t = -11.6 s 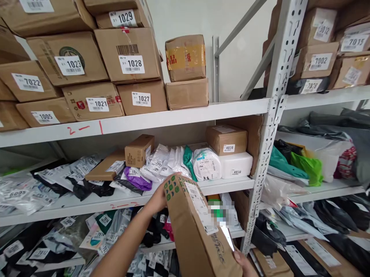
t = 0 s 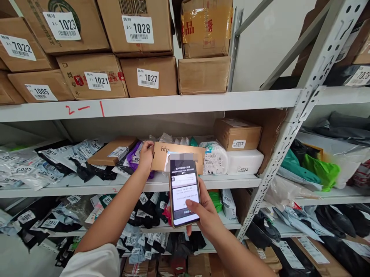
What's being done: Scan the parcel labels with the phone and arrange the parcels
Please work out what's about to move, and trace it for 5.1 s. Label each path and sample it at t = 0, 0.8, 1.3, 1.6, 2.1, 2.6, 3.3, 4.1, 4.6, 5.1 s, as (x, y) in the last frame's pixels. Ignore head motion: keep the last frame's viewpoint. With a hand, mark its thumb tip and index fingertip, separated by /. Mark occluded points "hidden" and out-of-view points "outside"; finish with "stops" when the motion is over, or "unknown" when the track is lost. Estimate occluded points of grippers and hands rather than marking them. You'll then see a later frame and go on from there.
brown hfp cardboard box: (177, 157) hidden hidden hidden (180, 148) (178, 147) (175, 145) (172, 149) (171, 146) (169, 141)
smartphone: (184, 189) (189, 179) (202, 187) (209, 195) (218, 217) (180, 189) (179, 188) (192, 192) (215, 193) (249, 204)
right hand: (185, 200)/(188, 177) (191, 191)/(192, 170) (200, 214)/(206, 177) (205, 224)/(212, 184) (228, 252)/(220, 196) (188, 205)/(185, 175) (187, 202)/(183, 174) (197, 226)/(197, 178) (225, 222)/(220, 180) (263, 225)/(250, 190)

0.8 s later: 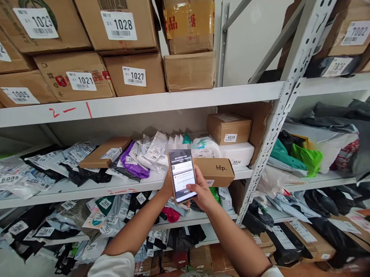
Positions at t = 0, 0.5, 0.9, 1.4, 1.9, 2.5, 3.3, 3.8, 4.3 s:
brown hfp cardboard box: hidden hidden hidden (174, 145) (171, 144) (168, 143) (165, 148) (163, 144) (159, 139)
smartphone: (183, 175) (195, 181) (202, 189) (211, 208) (173, 185) (172, 184) (184, 187) (207, 186) (239, 194)
right hand: (185, 186)/(185, 166) (194, 207)/(199, 172) (198, 215)/(204, 178) (219, 239)/(213, 189) (181, 199)/(178, 171) (179, 196)/(176, 170) (190, 217)/(189, 173) (216, 211)/(212, 174) (251, 212)/(241, 181)

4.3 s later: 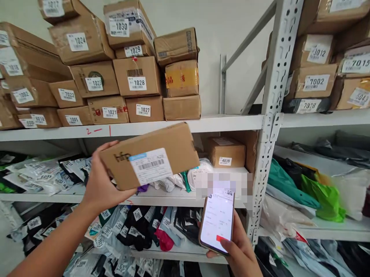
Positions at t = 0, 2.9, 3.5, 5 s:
flat brown cardboard box: hidden (151, 172) (164, 183) (164, 178)
smartphone: (218, 218) (193, 238) (188, 242) (143, 237)
left hand: (139, 183)/(112, 143) (137, 192)/(128, 169) (147, 204)/(142, 174) (141, 196)/(142, 169)
right hand: (221, 236)/(225, 205) (193, 265)/(204, 228) (179, 266)/(197, 227) (144, 253)/(156, 213)

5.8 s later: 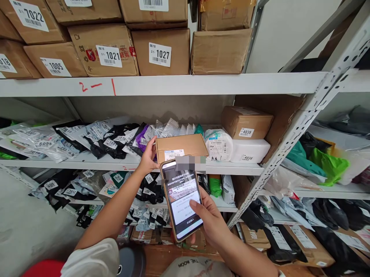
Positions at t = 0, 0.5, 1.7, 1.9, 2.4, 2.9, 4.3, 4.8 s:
flat brown cardboard box: (182, 148) (182, 148) (182, 147) (182, 147) (182, 147) (183, 148) (182, 148) (170, 152)
smartphone: (183, 198) (184, 197) (186, 198) (186, 198) (186, 198) (185, 199) (185, 203) (211, 192)
right hand: (189, 203)/(182, 189) (182, 224)/(186, 185) (181, 234)/(189, 186) (181, 234)/(188, 187) (191, 214)/(189, 187) (194, 212)/(187, 187) (184, 244)/(187, 191) (213, 217)/(213, 183)

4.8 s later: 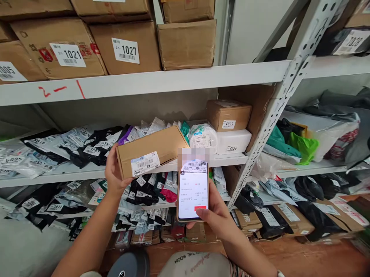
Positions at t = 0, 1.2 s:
flat brown cardboard box: (153, 152) (160, 146)
smartphone: (193, 187) (162, 211)
left hand: (134, 179)/(116, 146) (143, 166)/(131, 138)
right hand: (195, 211)/(196, 177) (167, 240)/(165, 190)

